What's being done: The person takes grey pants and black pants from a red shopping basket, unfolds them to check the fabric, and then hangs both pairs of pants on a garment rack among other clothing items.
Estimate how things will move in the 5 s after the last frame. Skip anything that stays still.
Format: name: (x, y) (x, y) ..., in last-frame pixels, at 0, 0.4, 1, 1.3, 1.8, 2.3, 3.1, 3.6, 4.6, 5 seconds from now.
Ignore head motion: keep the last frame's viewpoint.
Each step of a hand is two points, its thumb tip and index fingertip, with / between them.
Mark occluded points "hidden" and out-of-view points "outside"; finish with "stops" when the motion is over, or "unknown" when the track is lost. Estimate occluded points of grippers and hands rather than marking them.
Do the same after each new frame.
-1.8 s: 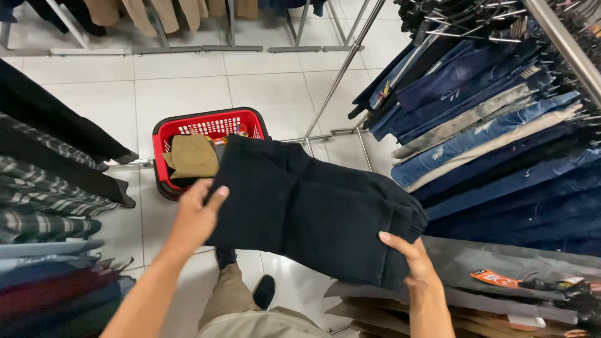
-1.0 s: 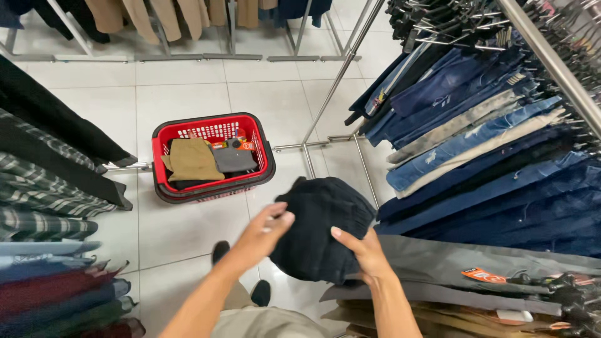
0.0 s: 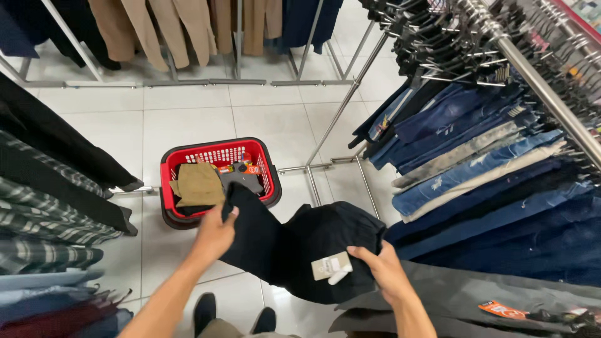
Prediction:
black pants: (300, 249) (257, 234) (236, 210) (254, 215) (290, 269) (335, 337) (297, 291) (269, 227) (302, 254) outside
left hand: (236, 209)/(236, 200) (122, 161)/(122, 163) (231, 265)/(241, 222) (225, 246)/(240, 228) (259, 226)/(270, 207) (307, 311)/(332, 300) (263, 272)/(261, 227) (230, 213)/(233, 200) (220, 244)/(231, 230) (235, 336)/(234, 319)
right hand: (351, 249)/(351, 240) (374, 236)/(373, 231) (257, 211)/(267, 212) (241, 221)/(257, 212) (356, 291)/(358, 275) (427, 330)/(422, 320) (374, 297)/(373, 268) (324, 228)/(322, 223) (364, 283)/(355, 265) outside

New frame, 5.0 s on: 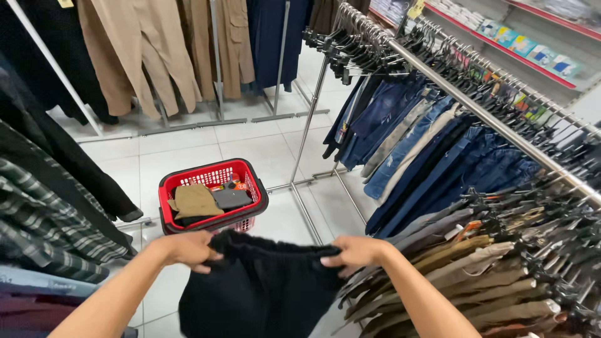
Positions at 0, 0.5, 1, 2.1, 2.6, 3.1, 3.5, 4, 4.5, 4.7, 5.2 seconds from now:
black pants: (263, 286) (275, 286) (271, 201) (261, 189) (296, 168) (329, 162) (326, 148) (331, 151) (325, 137) (321, 127) (275, 162)
black and metal clip hanger: hidden hidden hidden hidden hidden (375, 62) (377, 71) (380, 63) (386, 40) (372, 44) (308, 137)
left hand: (223, 252)/(222, 248) (228, 271)/(224, 262) (221, 184)/(229, 171) (233, 168)/(241, 165) (268, 172)/(265, 167) (319, 162)/(315, 165) (323, 149)/(318, 153) (323, 153)/(318, 156) (315, 142)/(313, 140) (313, 124)/(313, 128) (270, 155)/(270, 155)
right hand: (322, 263)/(326, 267) (336, 277)/(338, 273) (335, 203)/(326, 186) (312, 193)/(315, 200) (322, 154)/(330, 163) (356, 80)/(356, 71) (352, 85)/(352, 76) (354, 75)/(348, 64) (355, 52)/(347, 47) (341, 58)/(331, 54) (289, 133)/(284, 129)

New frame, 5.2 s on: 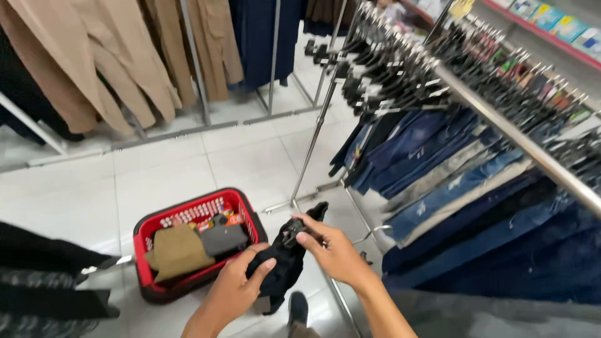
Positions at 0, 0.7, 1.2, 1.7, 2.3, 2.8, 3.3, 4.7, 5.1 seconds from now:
black pants: (280, 268) outside outside outside outside outside outside outside outside
black and metal clip hanger: (331, 246) outside outside outside outside outside outside outside outside
left hand: (271, 262)/(270, 248) outside outside outside outside outside outside outside outside
right hand: (299, 234)/(291, 217) outside/(318, 337) outside outside outside outside outside outside outside

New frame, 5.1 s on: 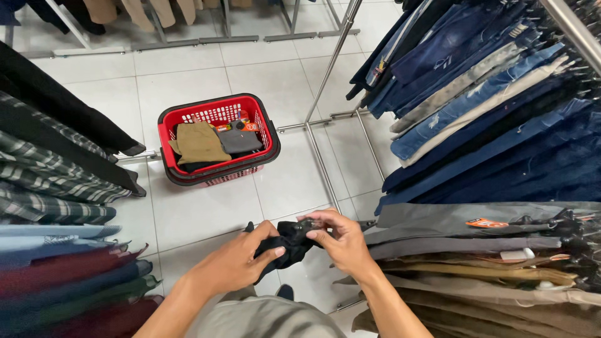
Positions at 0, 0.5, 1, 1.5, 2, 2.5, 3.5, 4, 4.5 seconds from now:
black pants: (286, 249) (283, 251) (290, 253) (292, 245) (291, 236) (288, 239) (267, 243) (249, 236) (262, 225)
black and metal clip hanger: (336, 225) (326, 228) (327, 231) (333, 228) (332, 222) (330, 217) (310, 219) (256, 202) (259, 194)
left hand: (280, 249)/(274, 245) (282, 247)/(274, 240) (292, 245)/(289, 239) (289, 242)/(290, 228) (285, 237)/(291, 228) (286, 232)/(293, 223) (259, 230)/(268, 219) (192, 219)/(206, 212) (195, 213)/(212, 207)
right hand: (307, 231)/(303, 218) (300, 238)/(296, 225) (313, 234)/(302, 223) (322, 231)/(326, 222) (329, 215)/(332, 210) (324, 211)/(330, 207) (344, 219)/(343, 193) (313, 214)/(309, 204) (339, 202)/(337, 210)

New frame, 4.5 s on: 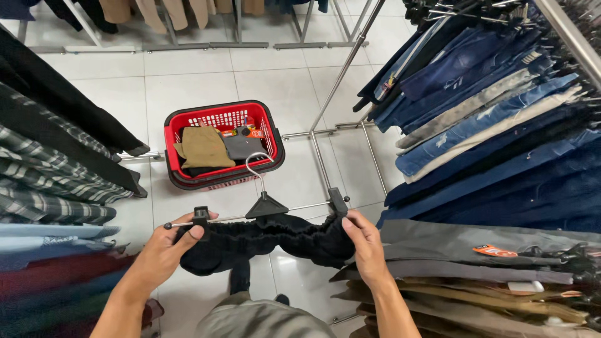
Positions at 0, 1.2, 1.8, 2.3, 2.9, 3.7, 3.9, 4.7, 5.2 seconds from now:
black pants: (268, 240) (277, 253) (271, 253) (263, 252) (292, 252) (284, 238) (280, 234) (289, 218) (294, 210)
black and metal clip hanger: (267, 208) (278, 226) (278, 229) (265, 231) (275, 221) (262, 203) (258, 202) (291, 190) (311, 184)
left hand: (201, 226)/(218, 218) (210, 216)/(218, 244) (213, 212)/(220, 241) (198, 206)/(207, 237) (324, 217)/(333, 203) (304, 209)/(305, 198) (301, 205)/(302, 195) (243, 158)/(241, 126) (259, 179)/(261, 169)
right hand: (347, 220)/(344, 229) (347, 224)/(334, 219) (337, 221)/(341, 199) (328, 228)/(323, 220) (328, 229)/(331, 210) (328, 226)/(330, 223) (323, 224)/(325, 220) (340, 208)/(341, 211) (362, 205)/(361, 201)

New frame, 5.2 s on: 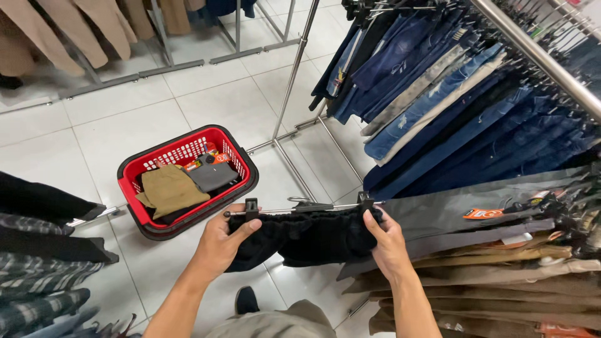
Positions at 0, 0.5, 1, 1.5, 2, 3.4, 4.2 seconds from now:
black pants: (300, 238) (284, 244) (292, 236) (332, 174) (391, 69) (384, 48) (343, 88)
black and metal clip hanger: (308, 207) (305, 223) (315, 215) (363, 148) (410, 40) (397, 11) hidden
left hand: (260, 221)/(258, 209) (271, 229)/(268, 224) (270, 216)/(268, 212) (332, 144)/(329, 137) (384, 34)/(378, 27) (362, 55)/(349, 13) (300, 151)/(301, 153)
right hand: (363, 213)/(360, 209) (308, 208)/(308, 218) (311, 218)/(312, 196) (366, 147)/(369, 128) (534, 77)/(571, 63) (532, 88)/(559, 76) (320, 193)/(318, 193)

